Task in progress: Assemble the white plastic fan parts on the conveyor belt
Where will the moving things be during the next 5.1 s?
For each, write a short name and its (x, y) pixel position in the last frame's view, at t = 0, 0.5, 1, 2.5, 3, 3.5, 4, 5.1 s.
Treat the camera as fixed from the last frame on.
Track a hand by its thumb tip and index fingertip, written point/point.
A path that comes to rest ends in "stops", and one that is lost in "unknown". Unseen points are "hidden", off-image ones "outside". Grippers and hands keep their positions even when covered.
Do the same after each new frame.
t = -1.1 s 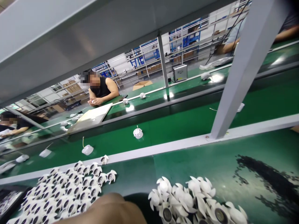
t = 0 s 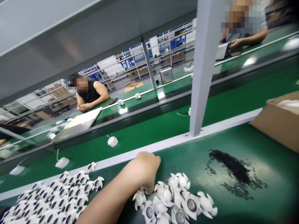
white round fan housing with wire: (190, 112) (190, 112) (190, 112) (190, 112) (190, 112) (190, 112) (141, 130) (174, 160)
white plastic fan impeller: hidden (166, 162) (173, 157) (173, 159) (173, 157) (173, 158) (173, 158) hidden
left hand: (151, 196)/(157, 167) (171, 177)/(175, 155) (174, 166)/(176, 153) (172, 165)/(175, 146) (172, 164)/(174, 146) (172, 164)/(174, 150) (173, 162)/(175, 149) (161, 173)/(158, 157)

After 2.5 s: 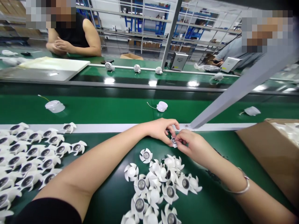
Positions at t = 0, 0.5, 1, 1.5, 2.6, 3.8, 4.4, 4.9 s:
white round fan housing with wire: (162, 106) (162, 106) (162, 106) (168, 102) (194, 144) (167, 109) stops
white plastic fan impeller: (146, 156) (146, 156) (146, 156) (146, 156) (146, 156) (178, 143) stops
left hand: (172, 147)/(179, 131) (172, 147)/(178, 131) (172, 147)/(176, 135) (176, 145)/(179, 134) (163, 152)/(159, 137) (182, 153)/(180, 141) (182, 153)/(179, 145) (181, 153)/(181, 144)
right hand: (177, 142)/(178, 145) (177, 144)/(176, 146) (163, 104)/(159, 97) (160, 109)/(163, 98) (185, 148)/(182, 143) (204, 153)/(202, 156) (183, 145)/(185, 148) (189, 152)/(184, 153)

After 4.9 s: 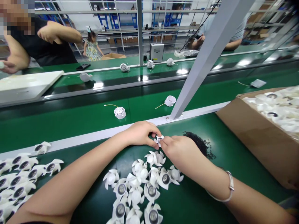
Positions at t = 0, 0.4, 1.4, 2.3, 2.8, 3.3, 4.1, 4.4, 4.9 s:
white round fan housing with wire: (171, 101) (171, 101) (164, 128) (182, 152) (169, 142) (162, 139) (157, 110) stops
white plastic fan impeller: (157, 159) (157, 159) (157, 159) (157, 159) (157, 159) (157, 159) (159, 158) (162, 153) (159, 136)
left hand: (159, 149)/(161, 140) (159, 125)/(153, 124) (163, 120)/(168, 115) (172, 130)/(171, 119) (172, 137)/(167, 131) (163, 138)/(159, 131) (163, 160)/(162, 156) (165, 156)/(164, 152) (159, 142)/(161, 140)
right hand: (169, 146)/(164, 148) (175, 129)/(172, 129) (157, 138)/(159, 119) (187, 158)/(174, 151) (173, 147)/(166, 139) (165, 148)/(160, 135) (190, 143)/(191, 150) (186, 141)/(187, 148) (184, 141)/(181, 146)

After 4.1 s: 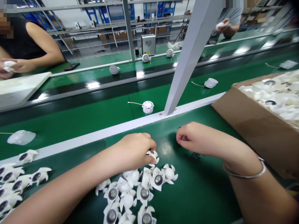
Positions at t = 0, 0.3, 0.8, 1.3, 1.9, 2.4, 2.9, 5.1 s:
white round fan housing with wire: (211, 83) (211, 83) (211, 83) (211, 83) (211, 83) (211, 83) (211, 83) (140, 103)
white plastic fan impeller: (152, 157) (155, 152) (152, 135) (152, 134) (154, 136) stops
left hand: (155, 160)/(154, 155) (157, 156)/(156, 152) (151, 141)/(153, 139) (153, 145)/(155, 132) (154, 145)/(156, 134) (153, 144)/(155, 134) (153, 144)/(156, 134) (143, 107)/(141, 98)
right hand: (184, 140)/(185, 147) (179, 138)/(180, 146) (178, 138)/(175, 143) (179, 137)/(177, 142) (158, 137)/(158, 140) (155, 135)/(156, 139) (154, 141)/(156, 141) unknown

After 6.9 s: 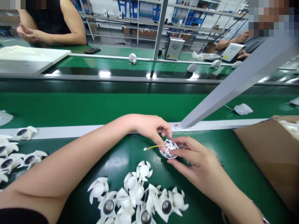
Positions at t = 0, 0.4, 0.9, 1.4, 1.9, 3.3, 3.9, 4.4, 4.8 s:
white round fan housing with wire: (169, 149) (170, 158) (76, 107) stops
white round fan housing with wire: (243, 110) (243, 110) (243, 110) (243, 110) (243, 110) (243, 110) (243, 110) (212, 136) (191, 155)
white plastic fan impeller: (144, 170) (144, 170) (146, 171) (158, 168) hidden (177, 158) (177, 158) (176, 154) (175, 153)
left hand: (165, 152)/(171, 141) (154, 156)/(154, 141) (141, 171)/(151, 163) (155, 167)/(162, 170) (172, 152)/(179, 152) (174, 168)/(177, 156) (174, 169)/(177, 154) (173, 166)/(176, 152) (184, 134)/(177, 135)
right hand: (174, 157)/(168, 153) (175, 161)/(171, 159) (194, 147)/(192, 150) (194, 155)/(192, 162) (191, 153)/(195, 160) (188, 163)/(183, 164) (189, 119)/(182, 102) (199, 112)/(202, 106) (194, 164)/(196, 157)

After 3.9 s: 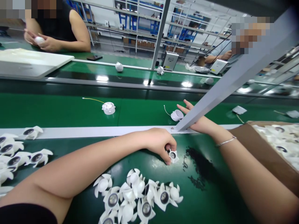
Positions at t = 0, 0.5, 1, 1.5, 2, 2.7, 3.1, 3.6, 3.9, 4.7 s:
white round fan housing with wire: (177, 115) (180, 128) (184, 150) (170, 149) (161, 132) (146, 113) stops
white plastic fan impeller: (175, 194) (175, 194) (175, 194) (175, 194) (172, 175) (169, 152) (172, 151) (172, 147) stops
left hand: (170, 166)/(173, 153) (170, 163)/(172, 151) (178, 134)/(173, 135) (173, 150)/(168, 140) (185, 210)/(177, 197) (166, 155)/(170, 151) (169, 149)/(175, 156) (169, 154)/(172, 144) stops
right hand: (183, 123)/(177, 108) (191, 116)/(194, 112) (187, 159)/(188, 153) (173, 154)/(169, 151) (178, 145)/(174, 131) (190, 165)/(187, 171) (186, 157)/(187, 162) (178, 148)/(177, 152) (175, 146)/(175, 150) (177, 150)/(173, 151)

